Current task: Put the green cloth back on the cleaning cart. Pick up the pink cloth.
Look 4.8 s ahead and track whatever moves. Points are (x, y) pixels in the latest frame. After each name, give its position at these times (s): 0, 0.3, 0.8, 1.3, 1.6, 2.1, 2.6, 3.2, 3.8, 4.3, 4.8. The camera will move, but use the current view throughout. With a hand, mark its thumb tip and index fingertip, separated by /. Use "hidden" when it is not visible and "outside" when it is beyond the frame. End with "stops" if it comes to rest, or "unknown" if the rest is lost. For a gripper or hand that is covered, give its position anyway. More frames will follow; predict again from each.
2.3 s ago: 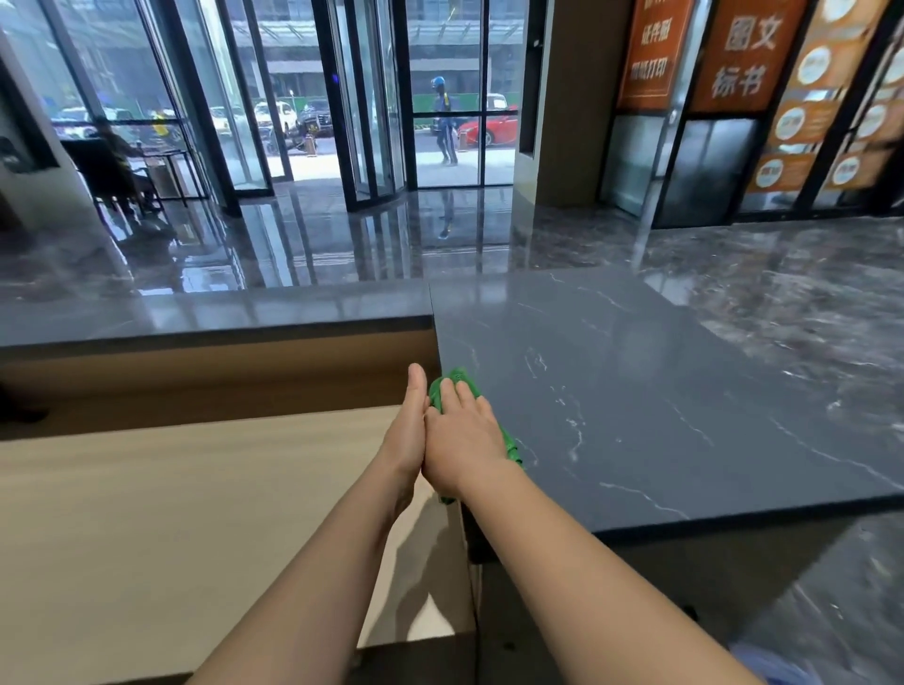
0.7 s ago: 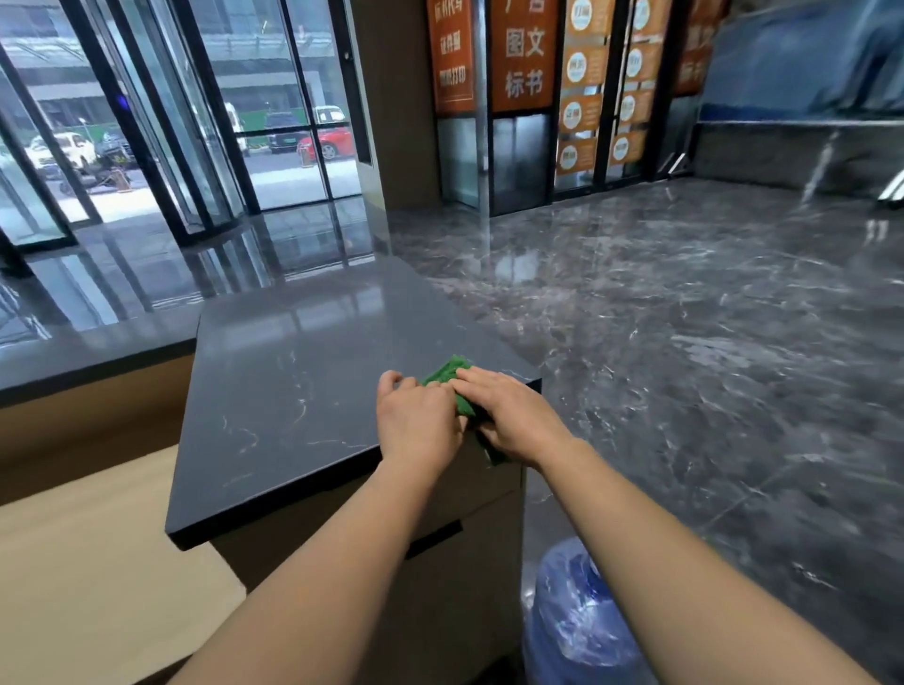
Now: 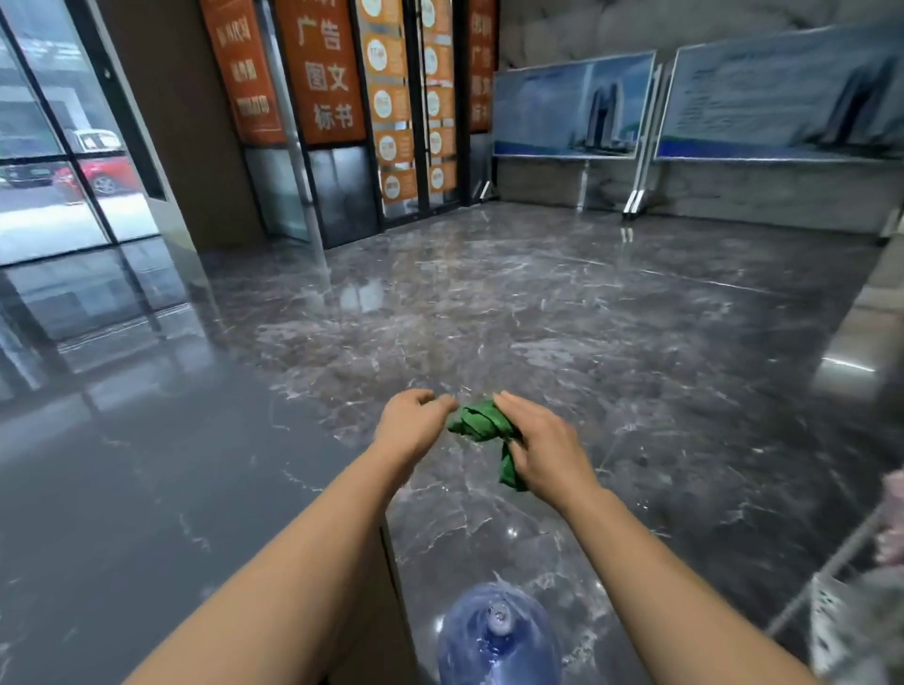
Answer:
green cloth: (486, 428) (572, 425) (773, 500) outside outside outside outside outside outside outside hidden
pink and white zigzag cloth: (893, 517) (893, 517) (893, 517) (893, 517) (893, 517) (893, 517) (893, 517) (896, 510) outside (817, 420) (689, 410)
left hand: (459, 398)/(449, 402) (573, 407)/(574, 412) (737, 489)/(761, 449) outside outside outside outside (856, 457)/(840, 465) (873, 416)/(859, 448) (844, 431)/(835, 423) (700, 436)/(685, 389)
right hand: (517, 439)/(493, 393) (600, 465)/(576, 403) (773, 488)/(818, 442) outside outside outside outside outside outside outside (783, 397)/(782, 388)

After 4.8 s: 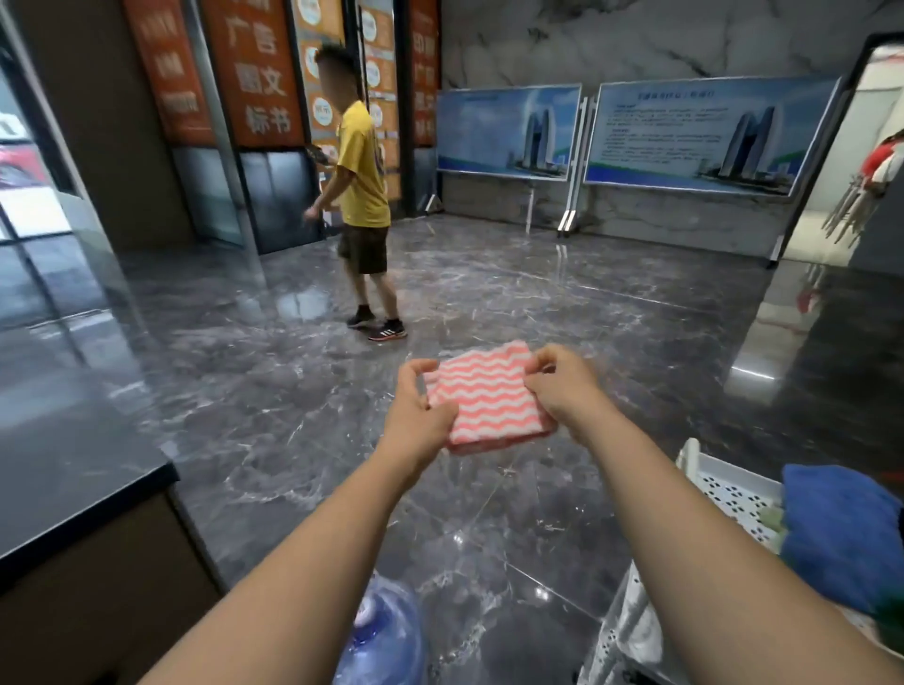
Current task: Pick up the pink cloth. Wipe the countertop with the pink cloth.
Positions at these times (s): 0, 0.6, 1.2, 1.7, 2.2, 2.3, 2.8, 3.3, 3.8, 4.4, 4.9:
pink and white zigzag cloth: (487, 397) (46, 480) outside outside outside outside outside outside outside outside outside
left hand: (448, 412)/(442, 372) outside outside outside unknown
right hand: (531, 379)/(524, 371) (84, 491)/(85, 466) outside outside outside outside outside outside outside outside outside

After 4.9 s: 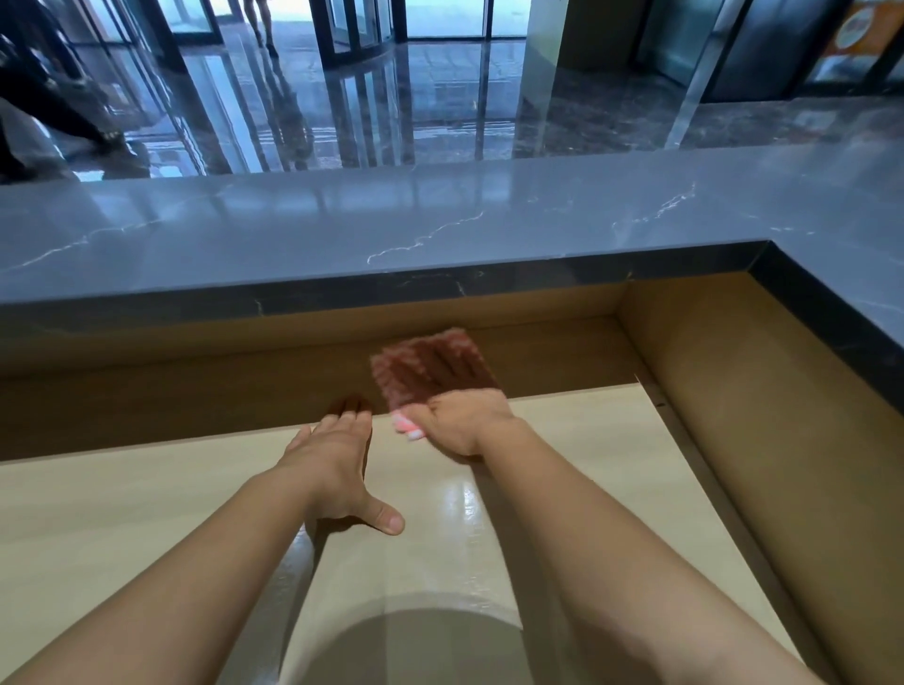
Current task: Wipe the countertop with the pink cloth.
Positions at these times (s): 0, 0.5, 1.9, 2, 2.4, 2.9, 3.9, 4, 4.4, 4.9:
pink and white zigzag cloth: (435, 380) (582, 363) (429, 477) (502, 454) (616, 444) (472, 515) (436, 579) (510, 559) (675, 546) (470, 654)
left hand: (407, 524)/(367, 402) (407, 529)/(366, 401) (414, 654)/(363, 521) (414, 654)/(359, 519) (411, 654)/(358, 504) (410, 652)/(352, 516) outside/(356, 654) outside/(368, 664) outside/(370, 648) outside/(372, 647)
right hand: (402, 395)/(404, 365) (552, 381)/(559, 393) (395, 503)/(396, 441) (466, 476)/(469, 419) (569, 448)/(586, 402) (434, 546)/(433, 473) (394, 618)/(399, 531) (464, 590)/(469, 508) (623, 552)/(640, 491) outside/(428, 596)

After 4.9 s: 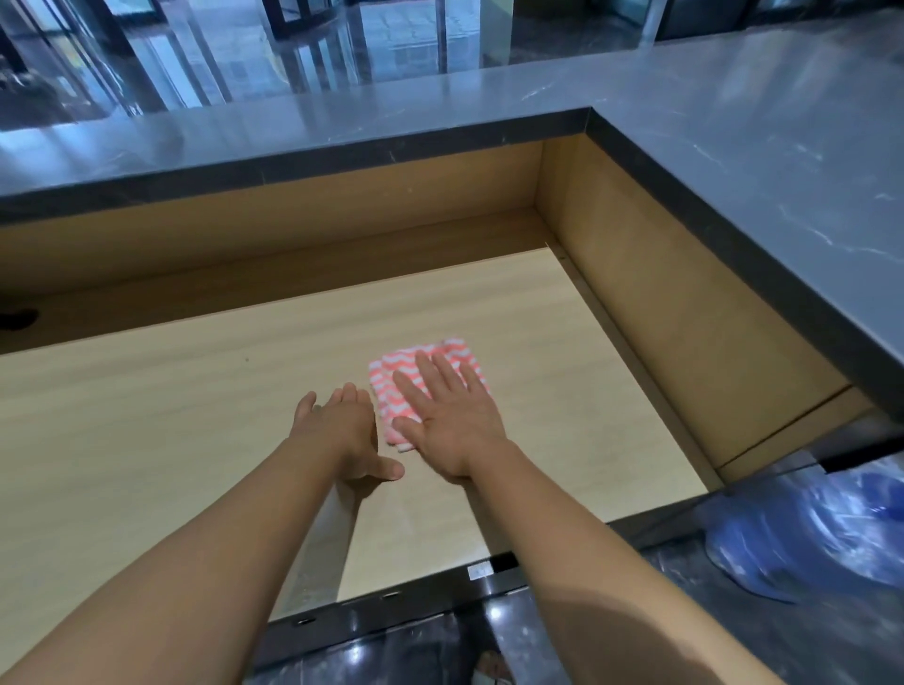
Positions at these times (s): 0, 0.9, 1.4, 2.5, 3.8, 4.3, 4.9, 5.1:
pink and white zigzag cloth: (427, 391) (439, 420) (595, 374) (614, 422) (467, 496) (635, 454) (533, 469) (627, 438)
left hand: (405, 466)/(367, 406) (407, 462)/(363, 410) (405, 466)/(363, 401) (405, 517)/(383, 484) (399, 530)/(388, 475) stops
right hand: (399, 413)/(398, 365) (401, 434)/(410, 384) (565, 382)/(575, 343) (569, 430)/(589, 385) (418, 515)/(435, 453) (592, 459)/(610, 411) (496, 491)/(502, 431) (584, 449)/(600, 400)

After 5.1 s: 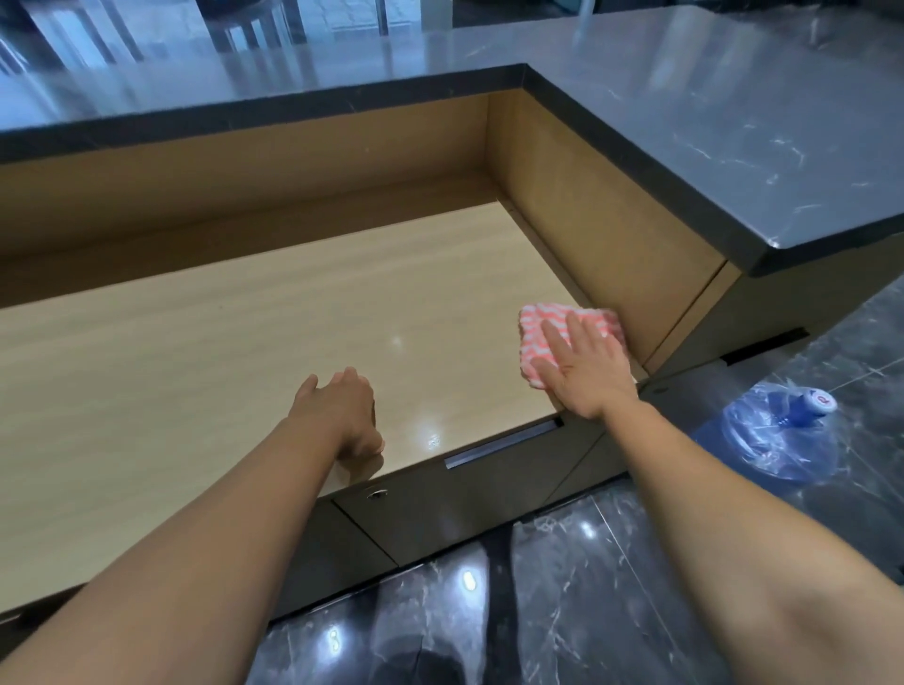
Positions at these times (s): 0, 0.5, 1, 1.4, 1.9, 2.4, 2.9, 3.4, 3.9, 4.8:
pink and white zigzag cloth: (571, 346) (419, 383) (384, 331) (335, 262) (210, 241) (269, 229) (242, 235) (223, 254) (279, 256) (307, 256)
left hand: (378, 437)/(364, 392) (355, 425)/(340, 407) (257, 374)/(252, 347) (200, 310)/(200, 278) (137, 333)/(114, 305) (143, 354)/(121, 320) (143, 355)/(121, 315) (145, 356)/(118, 319) (142, 363)/(110, 340) (153, 421)/(115, 376)
right hand: (537, 357)/(548, 319) (383, 403)/(384, 355) (349, 346)/(356, 305) (300, 272)/(317, 242) (174, 260)/(208, 273) (239, 244)/(277, 253) (210, 250)/(243, 267) (190, 272)/(213, 266) (240, 264)/(263, 240) (273, 265)/(290, 238)

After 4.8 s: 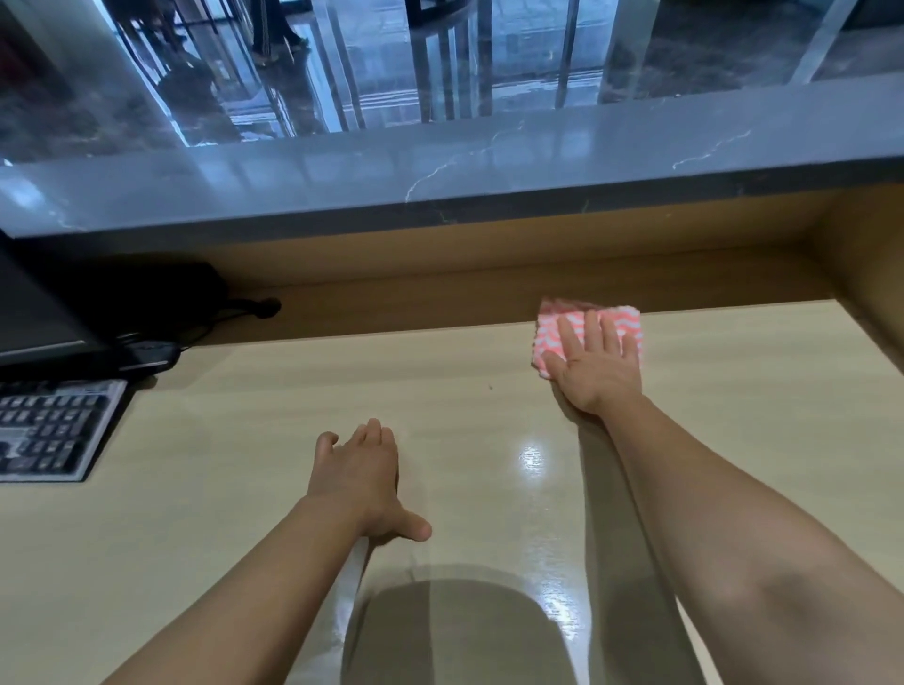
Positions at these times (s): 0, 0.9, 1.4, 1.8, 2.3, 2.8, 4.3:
pink and white zigzag cloth: (588, 342) (568, 376) (548, 391) (412, 443) (629, 425) (414, 484) (545, 535)
left hand: (434, 526)/(391, 450) (434, 527)/(387, 447) (421, 544)/(370, 456) (402, 580)/(359, 480) (419, 620)/(372, 541) (412, 641)/(376, 511) (357, 677)/(348, 641)
right hand: (551, 348)/(566, 313) (530, 388)/(540, 345) (504, 395)/(531, 355) (377, 468)/(384, 413) (586, 428)/(606, 385) (372, 505)/(384, 449) (500, 549)/(517, 484)

